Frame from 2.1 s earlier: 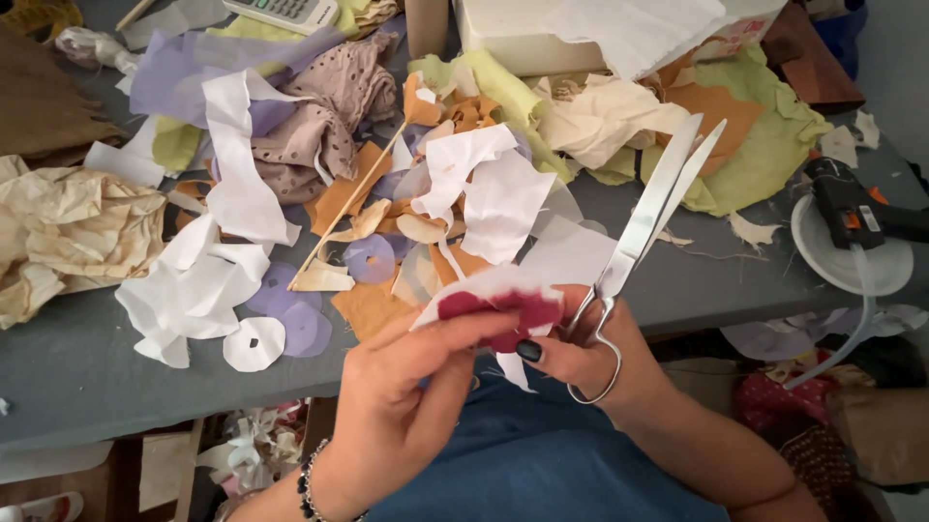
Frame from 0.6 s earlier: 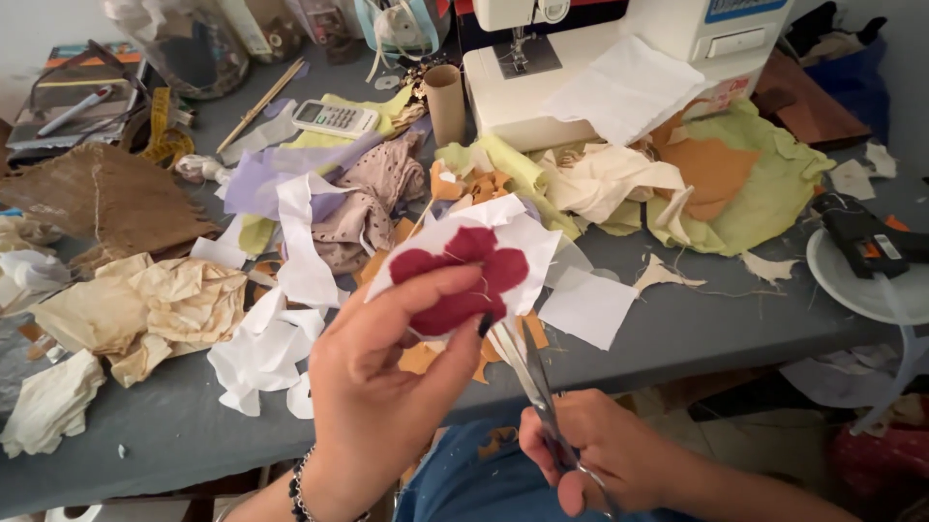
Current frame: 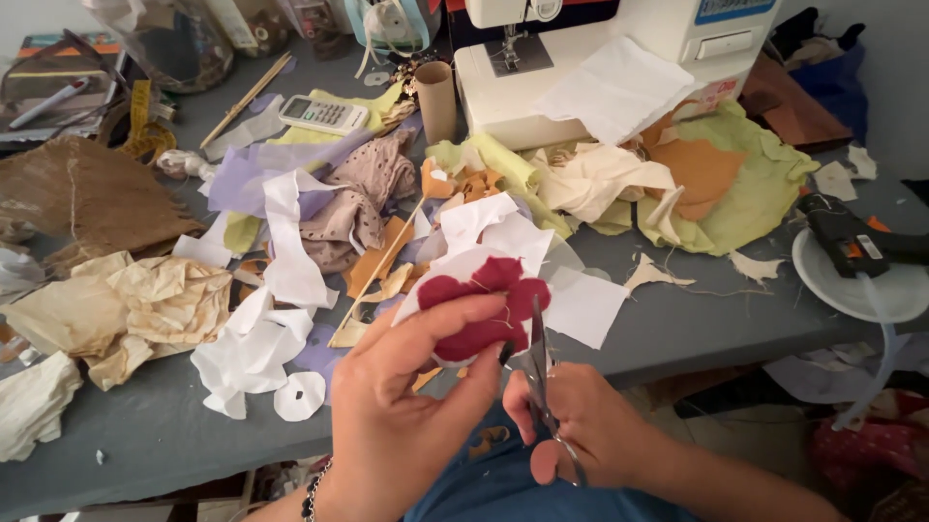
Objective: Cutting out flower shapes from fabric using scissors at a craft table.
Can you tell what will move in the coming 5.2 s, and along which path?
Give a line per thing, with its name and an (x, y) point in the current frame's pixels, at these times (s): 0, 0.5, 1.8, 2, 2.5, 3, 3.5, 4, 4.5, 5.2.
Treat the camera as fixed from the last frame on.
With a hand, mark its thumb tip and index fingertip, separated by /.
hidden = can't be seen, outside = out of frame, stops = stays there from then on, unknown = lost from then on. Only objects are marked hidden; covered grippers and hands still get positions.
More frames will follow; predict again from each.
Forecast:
silver metal scissors: (540, 384) (533, 382) (531, 380) (530, 381) (537, 381) (545, 370) (550, 367) (548, 368) (549, 366) (559, 364)
dark red fabric flower on white backing: (479, 302) (470, 304) (469, 313) (467, 313) (467, 323) (504, 340) (508, 346) stops
left hand: (495, 349)/(494, 305) (488, 350)/(490, 308) (482, 358)/(489, 326) (481, 362)/(491, 327) (489, 386)/(489, 321) (511, 458)/(497, 337) (507, 470)/(494, 346) (532, 460)/(494, 346) (533, 453)/(496, 347) (523, 452)/(511, 353)
right hand: (549, 462)/(533, 431) (542, 450)/(540, 428) (540, 451)/(541, 432) (536, 451)/(540, 432) (560, 453)/(535, 442) (586, 443)/(528, 441) (587, 438)/(526, 434) (585, 431)/(542, 446) (575, 432)/(550, 438) (582, 434)/(555, 431)

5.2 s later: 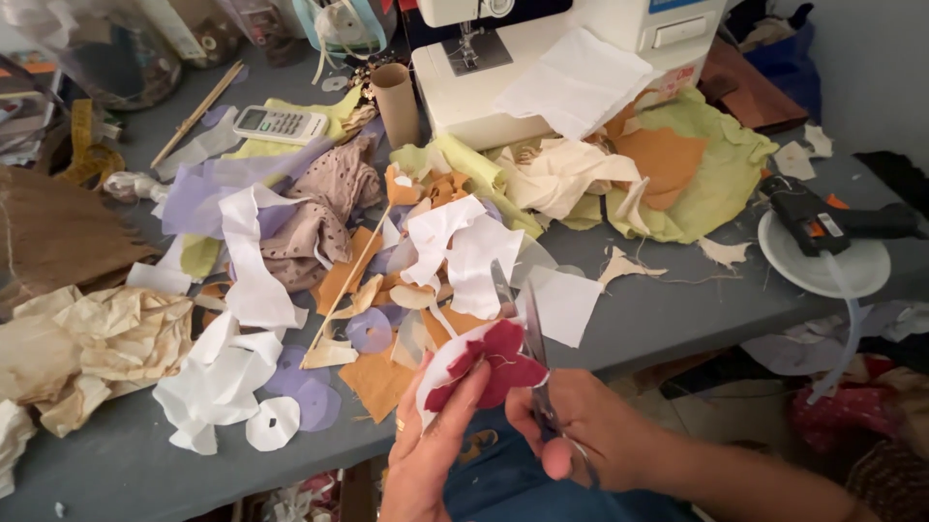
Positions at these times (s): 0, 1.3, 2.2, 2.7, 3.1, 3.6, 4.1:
silver metal scissors: (537, 374) (541, 375) (583, 161) (537, 141) (536, 158) (543, 161) (537, 172)
dark red fabric flower on white backing: (480, 367) (459, 375) (433, 252) (437, 191) (439, 195) (440, 204) (435, 204)
left hand: (503, 474)/(488, 366) outside/(476, 381) (440, 279)/(442, 255) (429, 211)/(441, 195) (428, 219)/(431, 187) (420, 227)/(428, 225) (430, 227)/(425, 204)
right hand: (563, 450)/(538, 441) (560, 452)/(553, 439) (521, 236)/(492, 217) (467, 205)/(470, 184) (468, 217)/(473, 199) (473, 210)/(483, 206) (466, 216)/(480, 216)

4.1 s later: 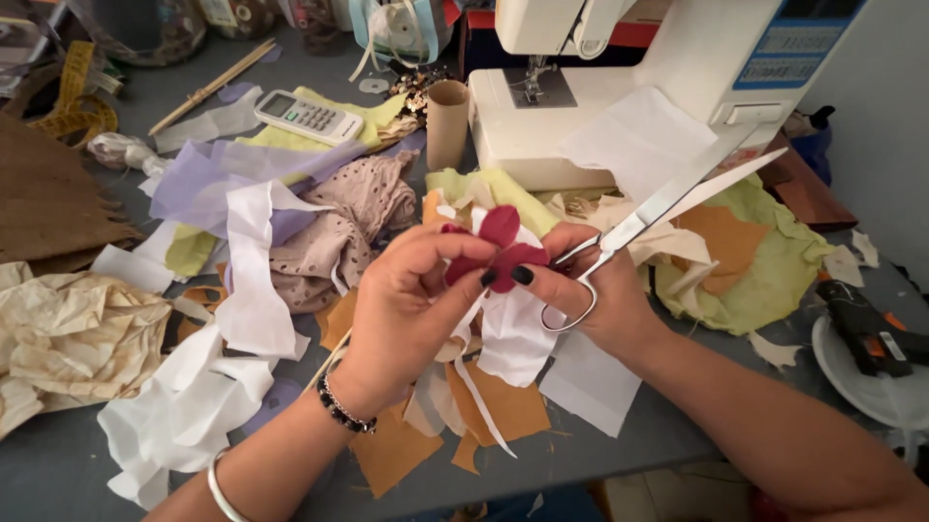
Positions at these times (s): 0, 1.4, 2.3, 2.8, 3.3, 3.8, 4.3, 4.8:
silver metal scissors: (617, 238) (550, 252) (567, 243) (556, 236) (547, 237) (542, 239) (562, 243) (708, 185)
dark red fabric flower on white backing: (493, 251) (510, 119) (538, 142) (527, 146) (517, 154) (506, 156) (520, 140) (555, 202)
left hand: (484, 278)/(488, 251) (508, 162)/(510, 102) (531, 186)/(544, 139) (528, 188)/(539, 137) (498, 193)/(529, 127) (479, 190)/(519, 118) (512, 188)/(524, 111) (559, 236)/(563, 174)
right hand: (525, 271)/(537, 272) (534, 327)/(522, 315) (551, 293)/(553, 306) (533, 286)/(558, 302) (532, 291)/(549, 309) (523, 299)/(551, 314) (568, 288)/(530, 308) (614, 215)/(598, 194)

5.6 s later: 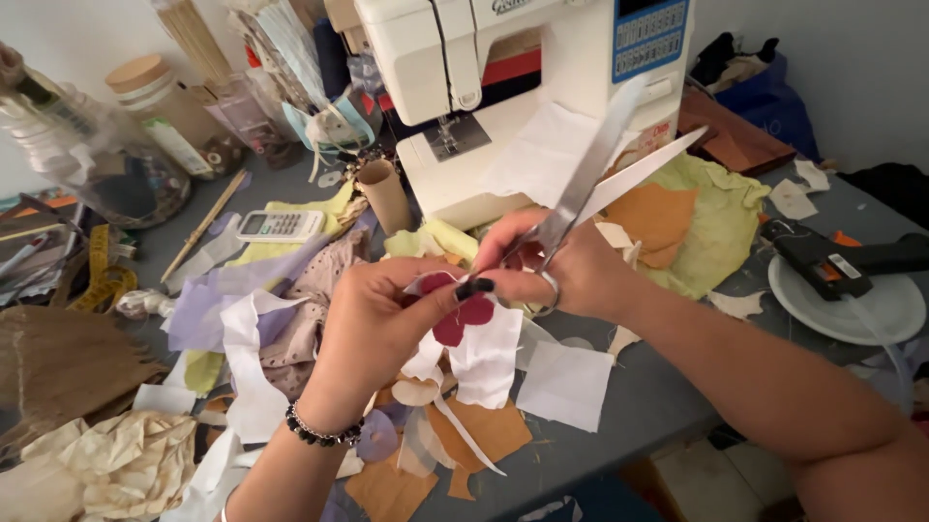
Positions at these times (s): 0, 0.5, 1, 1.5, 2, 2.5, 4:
silver metal scissors: (557, 228) (483, 264) (474, 276) (452, 278) (451, 280) (454, 274) (503, 250)
dark red fabric flower on white backing: (456, 302) (396, 269) (417, 267) (424, 269) (422, 267) (410, 267) (424, 340)
left hand: (477, 291)/(474, 273) (412, 242)/(415, 234) (426, 242)/(426, 235) (409, 253)/(417, 248) (406, 251)/(413, 243) (395, 251)/(404, 245) (437, 346)/(424, 310)
right hand: (479, 287)/(481, 268) (491, 353)/(478, 310) (473, 357)/(468, 323) (461, 351)/(455, 353) (453, 350)/(468, 354) (455, 334)/(470, 342) (461, 336)/(458, 315)

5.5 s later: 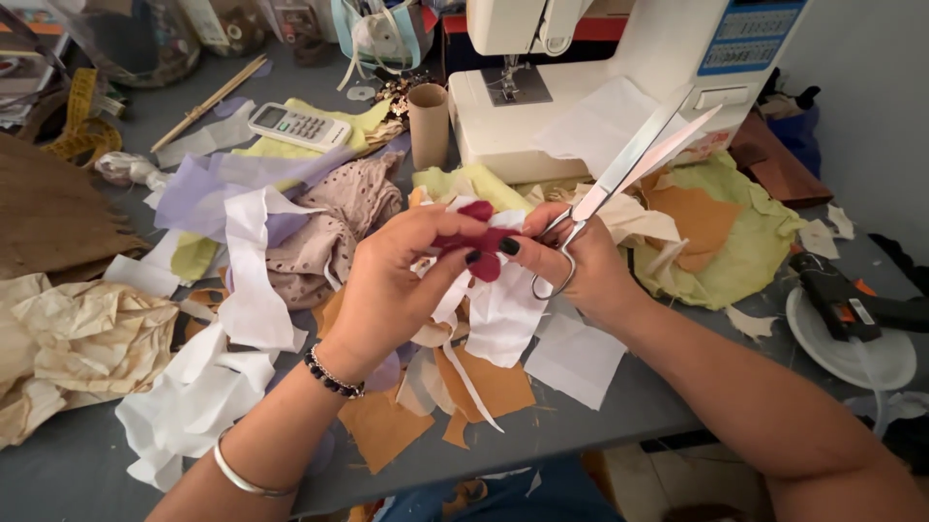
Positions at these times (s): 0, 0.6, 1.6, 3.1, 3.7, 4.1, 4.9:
left hand: (468, 248)/(482, 228) (461, 253)/(452, 238) (426, 215)/(446, 202) (475, 230)/(480, 215) (485, 232)/(484, 224) stops
right hand: (510, 245)/(530, 231) (510, 252)/(520, 240) (520, 240)/(524, 238) (505, 261)/(515, 258) stops

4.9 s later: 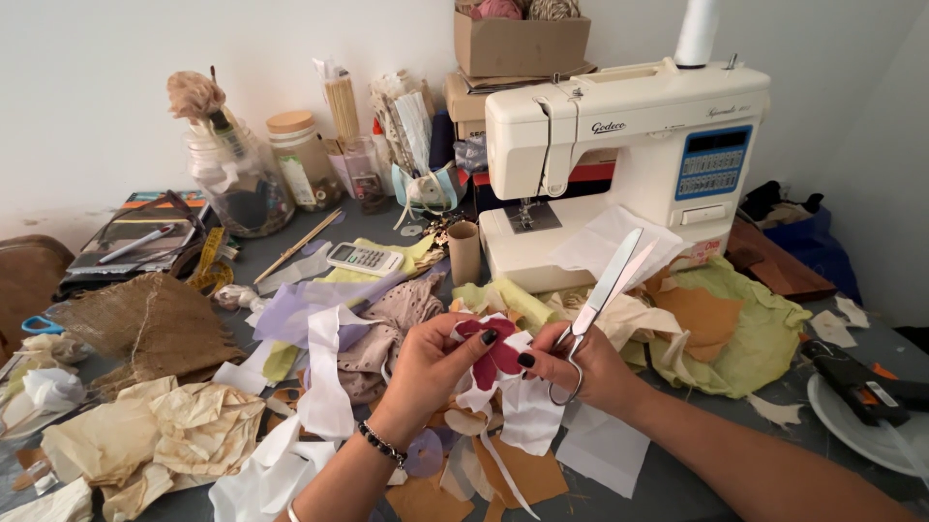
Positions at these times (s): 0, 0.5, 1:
dark red fabric flower on white backing: (489, 348) (489, 348) (467, 328)
left hand: (503, 334)/(503, 330) (500, 334)/(500, 330) (461, 318)/(469, 319)

